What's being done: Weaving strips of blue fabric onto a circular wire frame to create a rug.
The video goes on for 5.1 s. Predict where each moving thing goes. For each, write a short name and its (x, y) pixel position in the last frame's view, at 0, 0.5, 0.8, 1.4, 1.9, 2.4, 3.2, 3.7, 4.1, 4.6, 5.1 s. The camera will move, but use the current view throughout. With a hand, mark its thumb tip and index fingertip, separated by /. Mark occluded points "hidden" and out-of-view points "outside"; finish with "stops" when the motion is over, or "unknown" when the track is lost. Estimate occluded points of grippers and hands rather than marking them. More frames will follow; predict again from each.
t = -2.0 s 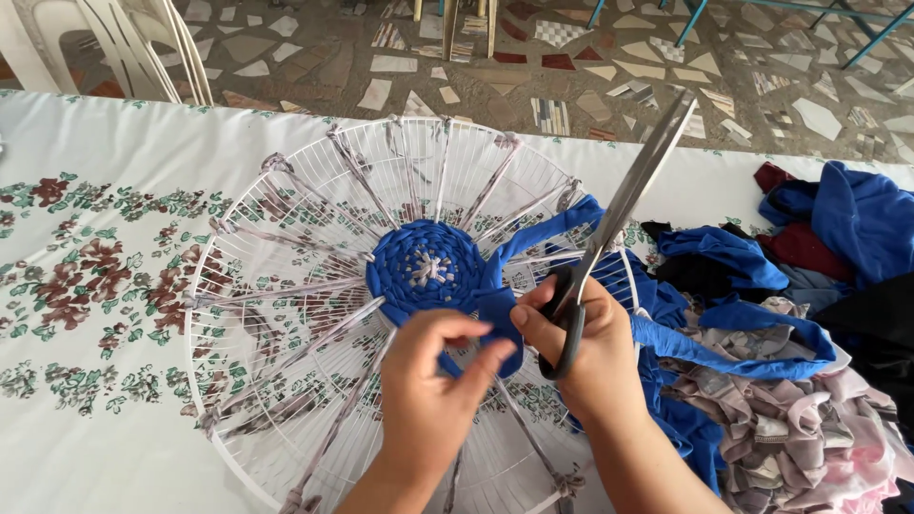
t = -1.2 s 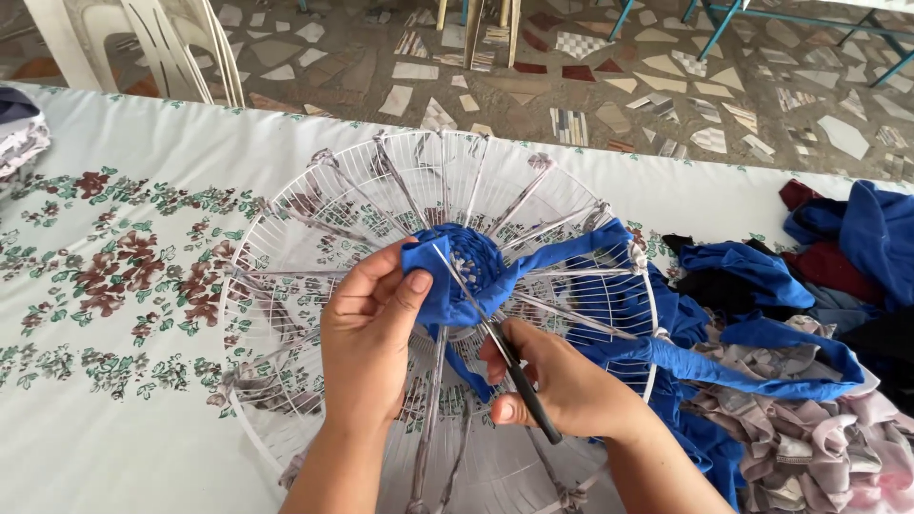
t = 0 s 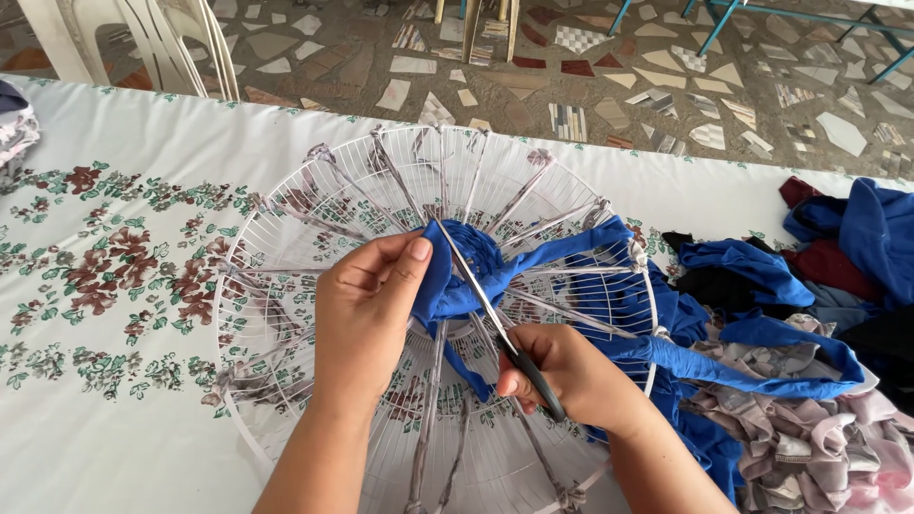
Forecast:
black-handled scissors: (498, 327) (508, 320) (535, 280) (618, 276) (612, 281) (537, 299) (533, 315) (711, 264) (710, 281) (708, 304) (706, 331)
long blue fabric strip: (560, 250) (562, 248) (567, 249) (577, 234) (576, 234) (576, 233) (576, 232) (585, 245) (565, 261) (611, 303) (617, 337)
left hand: (424, 251)/(432, 240) (452, 266)/(455, 263) (450, 262)/(463, 254) (538, 336)/(503, 307) (537, 346)/(525, 283) (486, 301)/(485, 292) (489, 302)/(488, 296) (460, 325)/(456, 287) (464, 346)/(454, 320) (479, 352)/(480, 352) (466, 402)/(476, 400)
right hand: (496, 388)/(507, 384) (512, 380)/(519, 382) (520, 331)/(519, 342) (553, 332)/(571, 306) (546, 333)/(563, 315) (537, 400)/(577, 336) (535, 374)/(572, 357) (736, 298)/(722, 316) (679, 304)/(675, 290) (791, 289)/(785, 291) (518, 351)/(511, 334)

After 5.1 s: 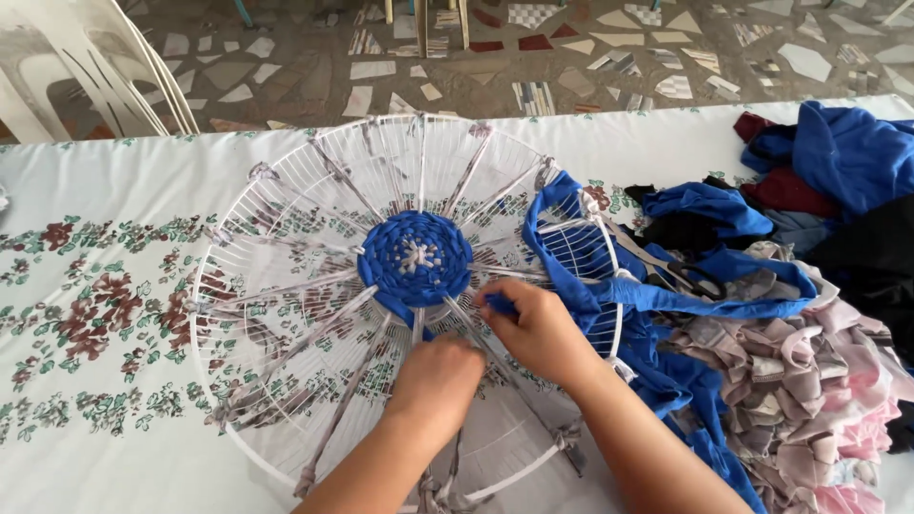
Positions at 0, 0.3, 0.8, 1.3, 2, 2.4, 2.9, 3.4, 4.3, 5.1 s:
long blue fabric strip: (571, 286) (569, 295) (569, 295) (569, 295) (555, 289) (556, 294) (554, 297) (557, 300) (556, 295) (549, 297)
left hand: (454, 375)/(463, 372) (454, 370)/(458, 369) (454, 370)/(465, 362) (443, 353)/(453, 342) (450, 326)/(452, 297) (444, 329)/(449, 317) (434, 324)/(436, 325) (437, 329)/(435, 320) (439, 330)/(440, 323) (431, 327)/(440, 326)
right hand: (488, 316)/(479, 303) (442, 302)/(433, 263) (463, 266)/(456, 251) (589, 251)/(578, 233) (462, 310)/(463, 306) (467, 302)/(465, 297) (454, 330)/(460, 329) (468, 319)/(469, 307) (461, 325)/(457, 325) (455, 319)/(458, 309)

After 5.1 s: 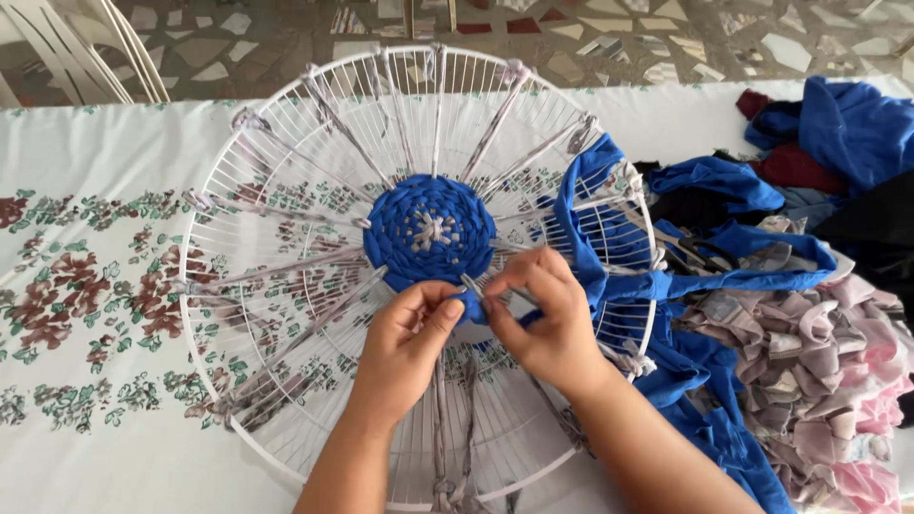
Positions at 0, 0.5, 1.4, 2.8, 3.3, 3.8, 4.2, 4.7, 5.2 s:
long blue fabric strip: (588, 274) (587, 268) (594, 263) (586, 263) (590, 259) (558, 295) (620, 284) (597, 267) (603, 263)
left hand: (455, 308)/(463, 307) (460, 307)/(457, 304) (460, 303)/(465, 297) (473, 308)/(472, 303) (495, 323)/(474, 285) (370, 287)/(378, 277) (423, 299)/(422, 284) (464, 313)/(463, 301) (473, 320)/(473, 283)
right hand: (481, 299)/(487, 288) (490, 324)/(485, 306) (498, 296)/(490, 272) (494, 304)/(492, 299) (507, 300)/(510, 295) (593, 317)/(579, 285) (756, 198)/(787, 197) (485, 296)/(492, 298) (487, 294)/(491, 295)

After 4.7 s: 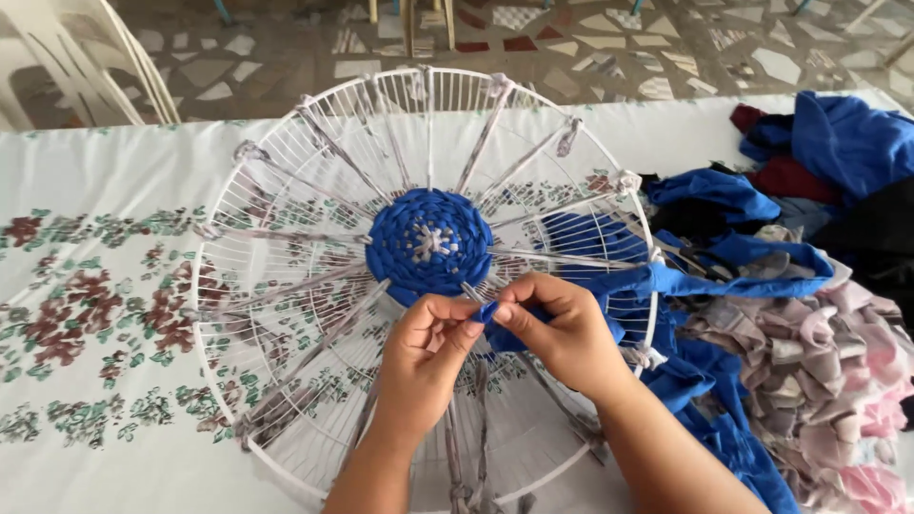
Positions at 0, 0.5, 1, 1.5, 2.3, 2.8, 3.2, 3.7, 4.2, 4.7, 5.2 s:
long blue fabric strip: (607, 283) (613, 279) (619, 278) (545, 299) (620, 286) (615, 319) (550, 307) (569, 286) (527, 292) (518, 292) (535, 325)
left hand: (477, 330)/(476, 318) (487, 336)/(486, 300) (477, 329)/(474, 317) (477, 333)/(470, 322) (515, 403)/(520, 386) (514, 405)/(523, 396) (498, 355)/(494, 344) (487, 347)/(482, 339) (501, 367)/(498, 354) (499, 360)/(492, 347) (495, 355)/(495, 343)
right hand: (498, 312)/(504, 315) (499, 311)/(503, 311) (511, 305)/(516, 308) (555, 317)/(537, 255) (717, 225)/(712, 209) (780, 221)/(741, 217) (589, 291)/(578, 328) (658, 229)/(631, 246) (586, 289)/(564, 281) (531, 332)/(525, 320) (508, 321)/(501, 305)

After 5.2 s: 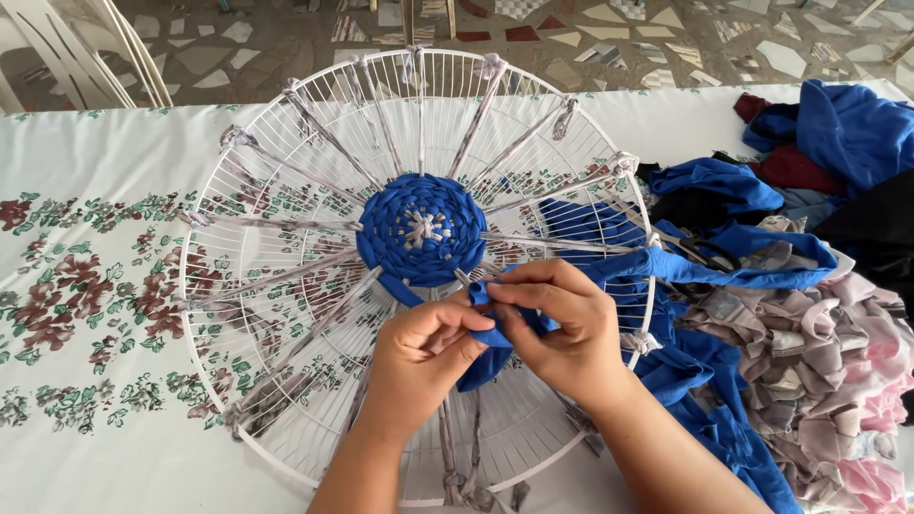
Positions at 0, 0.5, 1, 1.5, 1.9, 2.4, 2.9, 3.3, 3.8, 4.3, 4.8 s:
long blue fabric strip: (528, 314) (504, 336) (485, 352) (487, 350) (489, 346) (490, 348) (516, 286) (613, 259) (542, 276) (574, 227) (513, 309)
left hand: (486, 345)/(486, 333) (491, 357)/(491, 344) (481, 332)/(471, 317) (470, 316)/(473, 310) (476, 310)/(477, 305) (469, 308)/(465, 312) (479, 338)/(472, 327) (489, 327)/(494, 332) (483, 335)/(488, 352) (488, 343)/(495, 355) (477, 345)/(482, 358)
right hand: (501, 310)/(493, 293) (506, 301)/(509, 291) (490, 312)/(491, 306) (499, 317)/(493, 326) (500, 301)/(494, 313) (490, 311)/(484, 315) (488, 355)/(486, 346) (807, 219)/(808, 203) (602, 244)/(592, 260) (492, 324)/(499, 341) (528, 270)/(525, 240)

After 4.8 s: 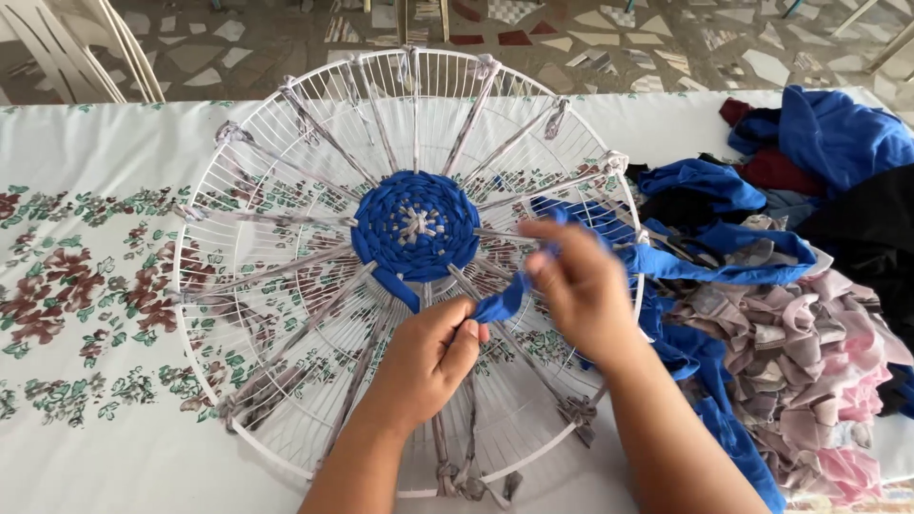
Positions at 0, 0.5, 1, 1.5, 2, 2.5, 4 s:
long blue fabric strip: (511, 296) (576, 269) (570, 248) (523, 268) (533, 268) (582, 258) (558, 325)
left hand: (475, 331)/(480, 343) (482, 328)/(486, 346) (473, 319)/(487, 322) (465, 312)/(484, 287) (485, 319)/(463, 290) (494, 325)/(496, 321) (474, 308)/(455, 266)
right hand: (526, 258)/(524, 229) (687, 202)/(664, 227) (519, 285)/(488, 264) (552, 241)/(539, 266) (545, 269)/(546, 277) (636, 242)/(631, 285) (667, 261)/(686, 256)

